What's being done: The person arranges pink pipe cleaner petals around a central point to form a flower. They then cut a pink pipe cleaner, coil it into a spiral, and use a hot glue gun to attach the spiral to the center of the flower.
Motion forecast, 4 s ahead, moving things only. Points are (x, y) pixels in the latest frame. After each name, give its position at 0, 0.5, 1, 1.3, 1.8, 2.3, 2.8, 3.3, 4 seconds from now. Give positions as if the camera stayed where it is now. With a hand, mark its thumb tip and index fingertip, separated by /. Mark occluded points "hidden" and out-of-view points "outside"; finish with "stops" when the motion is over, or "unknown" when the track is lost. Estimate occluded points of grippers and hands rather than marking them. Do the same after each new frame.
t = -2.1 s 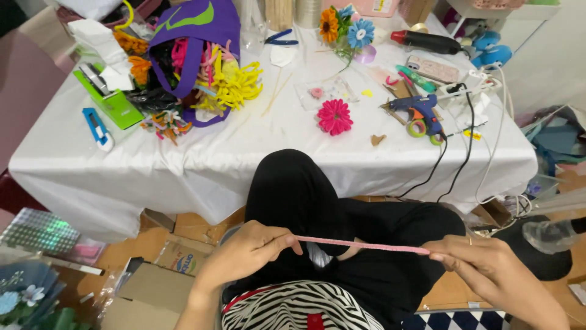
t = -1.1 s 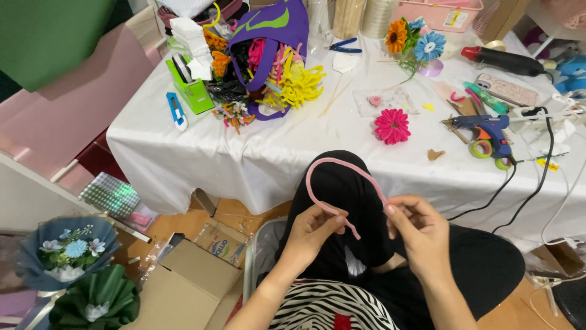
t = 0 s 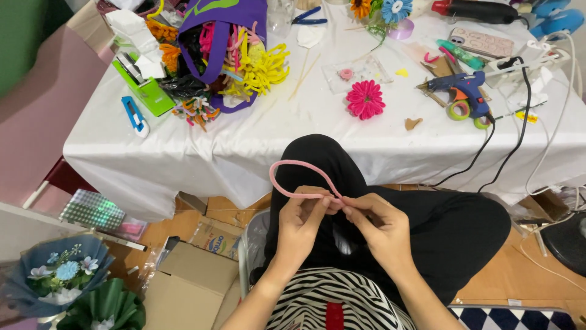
light pink pipe cleaner: (279, 164) (273, 165) (282, 157) (298, 174) (363, 185) (413, 190) (414, 142) (364, 44) (327, 52)
blue hot glue gun: (462, 86) (462, 86) (462, 86) (462, 86) (462, 86) (462, 86) (462, 86) (466, 80) (396, 49)
left hand: (328, 199)/(331, 197) (336, 202)/(345, 203) (341, 207)/(347, 205) (329, 202)/(340, 196) (358, 202)/(371, 218) (402, 206)/(387, 220) (413, 149)/(414, 146) (360, 47)/(366, 57) (325, 50)/(336, 56)
right hand: (347, 209)/(342, 201) (342, 214)/(342, 205) (339, 218)/(339, 218) (337, 233)/(340, 235) (385, 211)/(376, 178) (414, 190)/(404, 188) (431, 138)/(425, 137) (468, 101)/(485, 97) (407, 67)/(413, 65)

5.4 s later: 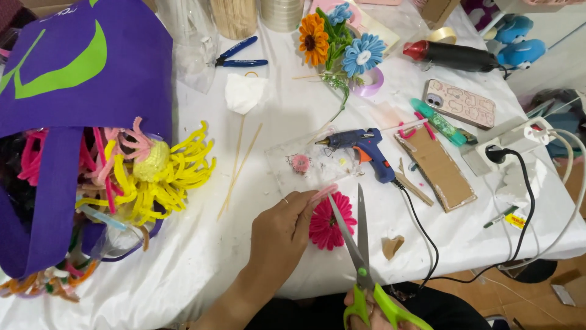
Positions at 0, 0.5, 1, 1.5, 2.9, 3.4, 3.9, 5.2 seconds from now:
light pink pipe cleaner: (316, 197) (348, 220) (343, 222) (346, 232) (413, 220) (426, 235) (413, 283) (405, 259)
green-handled scissors: (363, 275) (364, 227) (460, 200) (455, 198) stops
left hand: (310, 204)/(326, 190) (330, 234)/(335, 238) (336, 222)/(335, 239) (341, 231)/(344, 247) (369, 251)/(358, 258) (399, 229)/(386, 244) (418, 242)/(411, 252) (393, 264)/(390, 261)
right hand: (379, 311)/(358, 300) (421, 277)/(343, 252) (457, 227)/(471, 210) (374, 242)/(369, 225) (467, 222)/(469, 219) (464, 270)/(467, 226) (416, 253)/(411, 250) (416, 258)/(411, 259)

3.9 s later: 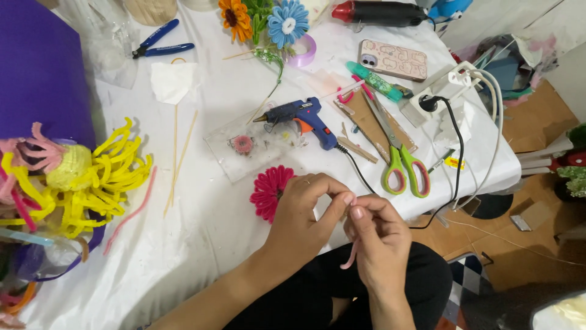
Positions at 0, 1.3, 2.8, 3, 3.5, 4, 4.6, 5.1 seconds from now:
light pink pipe cleaner: (354, 234) (349, 214) (357, 221) (354, 210) (350, 225) (354, 210) (350, 206) (357, 224)
left hand: (350, 194)/(346, 205) (340, 221)/(336, 218) (352, 211)/(350, 211) (348, 212)/(348, 214) (350, 208)/(349, 212) (348, 211)/(347, 212) (346, 207)/(341, 210) (354, 215)/(352, 219)

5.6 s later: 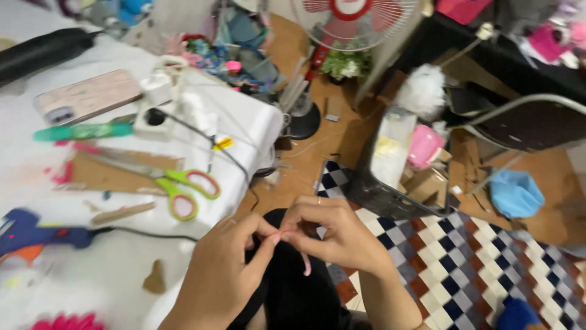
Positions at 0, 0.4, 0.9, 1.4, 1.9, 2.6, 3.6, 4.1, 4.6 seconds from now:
light pink pipe cleaner: (288, 240) (300, 246) (292, 257) (288, 242) (279, 257) (282, 247) (272, 232) (269, 226) (264, 226)
left hand: (275, 238)/(274, 243) (286, 238)/(287, 243) (273, 252)/(272, 257) (277, 241)/(279, 242) (267, 258)/(268, 257) (270, 255)/(266, 260) (269, 235)/(263, 238) (269, 228)/(262, 236) (261, 227)/(255, 233)
right hand: (280, 234)/(285, 236) (305, 232)/(302, 229) (297, 241)/(292, 241) (295, 239)/(296, 236) (296, 254)/(298, 254) (289, 245)/(288, 243) (275, 228)/(275, 228) (277, 223)/(274, 219) (275, 228)/(271, 224)

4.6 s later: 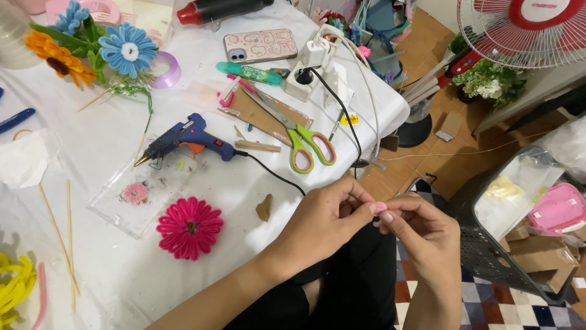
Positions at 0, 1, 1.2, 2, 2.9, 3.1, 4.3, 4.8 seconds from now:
light pink pipe cleaner: (377, 208) (374, 209) (374, 205) (377, 200) (377, 203) (378, 208) (252, 220) (142, 209)
left hand: (379, 207)/(369, 211) (364, 209)/(354, 209) (369, 205)/(356, 209) (375, 202)/(364, 209) (379, 207)/(366, 212) (379, 214)/(373, 212) (250, 217)/(246, 220) (137, 208)/(147, 207)
right hand: (384, 214)/(380, 209) (384, 213)/(383, 212) (380, 212)/(381, 207) (381, 210)/(380, 205) (383, 211)/(381, 205) (384, 210)/(384, 208) (277, 204)/(277, 192) (215, 143)/(214, 125)

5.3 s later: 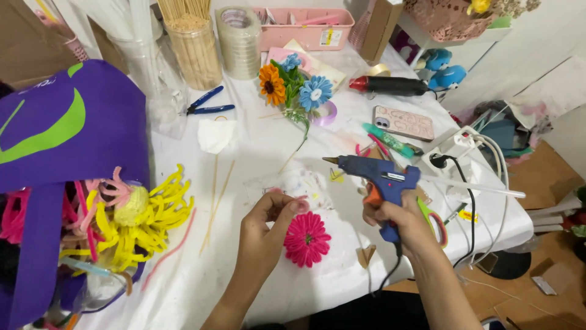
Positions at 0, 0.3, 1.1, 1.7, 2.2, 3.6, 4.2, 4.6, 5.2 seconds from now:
light pink pipe cleaner: (300, 205) (314, 217) (321, 223) (312, 216) (323, 227) (340, 242) (340, 242) (343, 240) (337, 236)
blue hot glue gun: (383, 178) (400, 233) (396, 242) (384, 217) (329, 192) stops
left hand: (296, 204)/(302, 208) (308, 213)/(313, 217) (314, 221)/(320, 224) (307, 214)/(311, 219) (320, 226)/(318, 226) (335, 238)/(334, 245) (335, 236)/(332, 243) (337, 235)/(336, 244) (333, 232)/(333, 241)
right hand: (375, 214)/(371, 203) (392, 264)/(385, 249) (392, 271)/(388, 260) (381, 243)/(376, 230) (361, 210)/(359, 200) (362, 247)/(352, 238) (346, 252)/(352, 238) (347, 245)/(354, 238) (380, 235)/(381, 229)

